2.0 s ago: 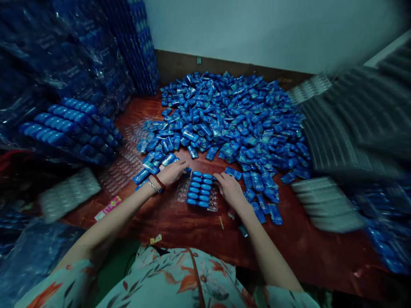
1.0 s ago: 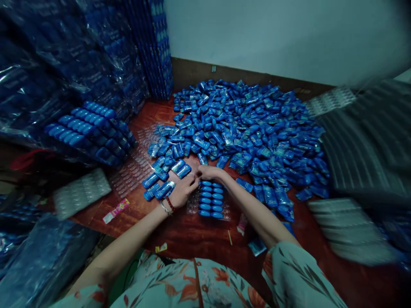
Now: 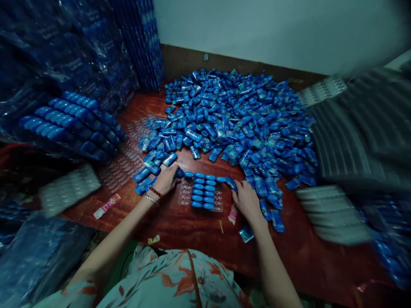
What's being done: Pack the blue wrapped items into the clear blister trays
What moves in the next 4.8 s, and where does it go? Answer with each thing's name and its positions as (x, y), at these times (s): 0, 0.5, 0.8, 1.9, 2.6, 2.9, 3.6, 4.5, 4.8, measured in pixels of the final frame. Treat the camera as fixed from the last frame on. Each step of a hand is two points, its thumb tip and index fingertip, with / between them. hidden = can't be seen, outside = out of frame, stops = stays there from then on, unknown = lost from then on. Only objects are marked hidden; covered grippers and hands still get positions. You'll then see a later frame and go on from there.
blue wrapped item: (179, 173) (179, 179) (186, 180) (193, 176) stops
blue wrapped item: (231, 184) (237, 196) (227, 190) (222, 186) stops
blue wrapped item: (152, 183) (152, 183) (152, 183) hidden (169, 178) (180, 186) (189, 183) stops
blue wrapped item: hidden hidden hidden (249, 203) (247, 203) (226, 193) (224, 192) stops
blue wrapped item: hidden hidden hidden hidden hidden (154, 185) (154, 185) (159, 195) (179, 192)
blue wrapped item: (247, 233) (247, 233) (247, 233) (247, 233) (247, 233) (247, 233) (247, 233) (247, 232) (243, 213)
left hand: (179, 178)/(180, 171) (179, 183)/(178, 178) (184, 181)/(186, 178) (174, 170)/(175, 166) (172, 179)/(169, 174) (178, 189)/(178, 184) (184, 188)/(191, 187) (156, 202)/(160, 191) (177, 196)/(178, 190)
right hand: (235, 189)/(234, 181) (238, 199)/(241, 196) (231, 193)/(229, 188) (253, 196)/(246, 190) (243, 205)/(245, 196) (233, 199)/(229, 193) (226, 199)/(217, 192) (248, 235)/(247, 225) (241, 216)/(242, 211)

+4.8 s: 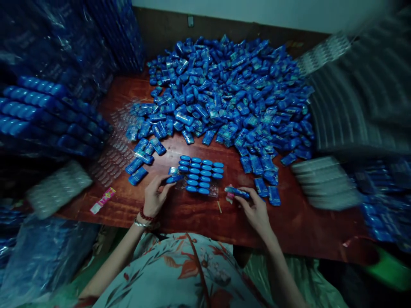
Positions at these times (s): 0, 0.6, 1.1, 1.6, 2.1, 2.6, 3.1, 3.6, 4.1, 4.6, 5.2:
blue wrapped item: (172, 180) (182, 180) (180, 172) stops
blue wrapped item: (238, 192) (216, 183) (214, 179) stops
blue wrapped item: (173, 172) (173, 172) (171, 175) (168, 177) (173, 180) (181, 179) stops
blue wrapped item: (257, 198) (257, 198) (257, 198) (238, 195) (219, 189) (214, 186) stops
blue wrapped item: (137, 175) (137, 175) (137, 175) (137, 175) (137, 175) (137, 175) (137, 175) (165, 181) stops
blue wrapped item: hidden (261, 186) (261, 186) (261, 186) (261, 186) (261, 186) (261, 186) (246, 185) (235, 190) stops
blue wrapped item: hidden hidden hidden hidden hidden hidden hidden hidden (156, 147) (144, 158) (173, 188)
blue wrapped item: hidden hidden hidden hidden hidden hidden hidden hidden hidden (156, 148) (221, 166)
left hand: (172, 184)/(172, 178) (177, 182)/(185, 179) (169, 173)/(169, 164) (168, 182)/(166, 178) (169, 185)/(172, 177) (178, 185)/(183, 185) (141, 178)/(129, 168) (161, 188)/(159, 178) (153, 156)/(155, 146) (144, 160)/(145, 153) (169, 192)/(177, 185)
right hand: (237, 195)/(238, 191) (223, 189)/(214, 182) (230, 189)/(227, 178) (233, 197)/(235, 191) (222, 194)/(221, 188) (221, 193)/(212, 192) (246, 197)/(244, 190) (246, 190)/(249, 181) (240, 194)/(242, 183) (152, 147)/(166, 146) (222, 173)/(222, 163)

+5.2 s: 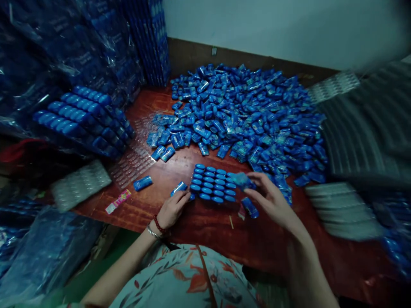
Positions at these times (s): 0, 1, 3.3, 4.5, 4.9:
clear blister tray: (213, 185) (213, 185) (44, 98) (42, 86) (42, 86)
clear blister tray: hidden hidden (119, 169) (203, 186) (211, 193)
blue wrapped item: (243, 181) (229, 202) hidden hidden hidden
left hand: (186, 200)/(194, 194) (193, 197)/(199, 195) (51, 141)/(69, 127) (168, 154)/(164, 147) (176, 151)/(172, 139)
right hand: (243, 187)/(243, 177) (233, 206)/(226, 206) (119, 115)/(108, 122) (223, 185)/(219, 181) (195, 140)/(190, 135)

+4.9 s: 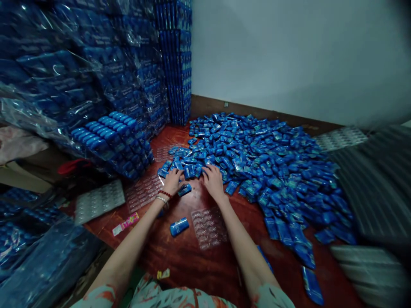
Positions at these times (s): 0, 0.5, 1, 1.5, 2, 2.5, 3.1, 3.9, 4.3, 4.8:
blue wrapped item: hidden (189, 186) (189, 186) (188, 191) (196, 214) (209, 218) stops
blue wrapped item: hidden (201, 184) (200, 187) (237, 214) (235, 240) (227, 229) (223, 229) (221, 220) (219, 223) (219, 223)
left hand: (187, 181)/(185, 169) (191, 194)/(193, 178) (188, 193)/(194, 186) (188, 194)/(190, 187) (194, 219)/(194, 209) (201, 222)/(209, 215) (200, 220)/(208, 219) (204, 222)/(212, 221) (210, 212)/(214, 204) (213, 191)/(215, 191)
right hand: (205, 173)/(202, 168) (214, 189)/(211, 181) (199, 190)/(196, 180) (238, 210)/(237, 207) (237, 243)/(238, 232) (227, 236)/(227, 226) (224, 238)/(220, 228) (223, 227)/(215, 220) (232, 209)/(229, 202) (242, 212)/(242, 207)

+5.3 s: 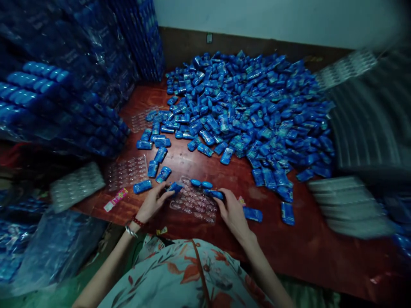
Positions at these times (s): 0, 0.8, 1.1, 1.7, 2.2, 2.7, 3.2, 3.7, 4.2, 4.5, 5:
blue wrapped item: (252, 215) (252, 215) (252, 215) (252, 215) (252, 215) (252, 215) (252, 215) (252, 215) (252, 215) (229, 207) (202, 198)
blue wrapped item: (175, 187) (184, 195) (192, 191) (192, 186) stops
blue wrapped item: (214, 194) (207, 194) (202, 191) (202, 186) stops
blue wrapped item: (165, 192) (165, 192) (165, 192) (165, 192) (163, 190) (181, 195) (193, 191) stops
blue wrapped item: (227, 156) (227, 156) (227, 156) (227, 156) (226, 153) (218, 198) (204, 195) stops
blue wrapped item: (164, 175) (164, 175) (164, 175) (164, 175) (164, 175) (164, 175) (164, 175) (164, 175) (166, 173) (166, 193) (191, 197)
left hand: (175, 189)/(173, 186) (180, 200)/(184, 192) (188, 196)/(197, 190) (188, 192)/(197, 183) (167, 192)/(162, 188) (177, 200)/(181, 189) (190, 197)/(196, 194) (184, 193)/(191, 184) (169, 176)/(167, 170) (168, 193)/(167, 188) (185, 202)/(192, 202)
right hand: (217, 198)/(215, 190) (215, 198)/(207, 194) (213, 196)/(205, 191) (203, 193)/(198, 187) (220, 155)/(231, 154) (221, 200)/(221, 194) (207, 200)/(201, 196) (200, 197)/(195, 187) (252, 216)/(253, 208) (232, 212)/(229, 203) (207, 206)/(201, 202)

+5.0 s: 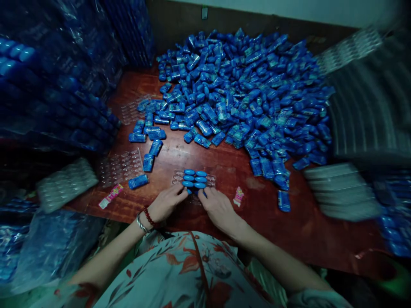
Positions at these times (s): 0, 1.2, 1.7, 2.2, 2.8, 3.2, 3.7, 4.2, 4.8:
blue wrapped item: hidden (158, 184) (189, 198) stops
blue wrapped item: hidden (228, 179) (200, 200) (201, 197) stops
blue wrapped item: (148, 163) (148, 163) (148, 163) (148, 163) (157, 173) (194, 148) (225, 200) (213, 210) (205, 210)
blue wrapped item: (155, 148) (155, 148) (155, 148) (155, 148) (155, 148) (156, 146) (155, 172) (175, 199) (192, 210)
left hand: (183, 196)/(190, 195) (158, 188)/(156, 178) (184, 206)/(193, 198) (157, 192)/(159, 181) (141, 192)/(135, 186) (158, 151)/(154, 140) (157, 169)/(155, 160) (169, 202)/(169, 197) (187, 219)/(195, 209)
right hand: (205, 198)/(199, 195) (226, 179)/(228, 171) (206, 206)/(199, 200) (199, 196)/(194, 187) (162, 166)/(157, 165) (198, 150)/(197, 150) (230, 201)/(227, 201) (218, 215)/(215, 208) (212, 217)/(203, 209)

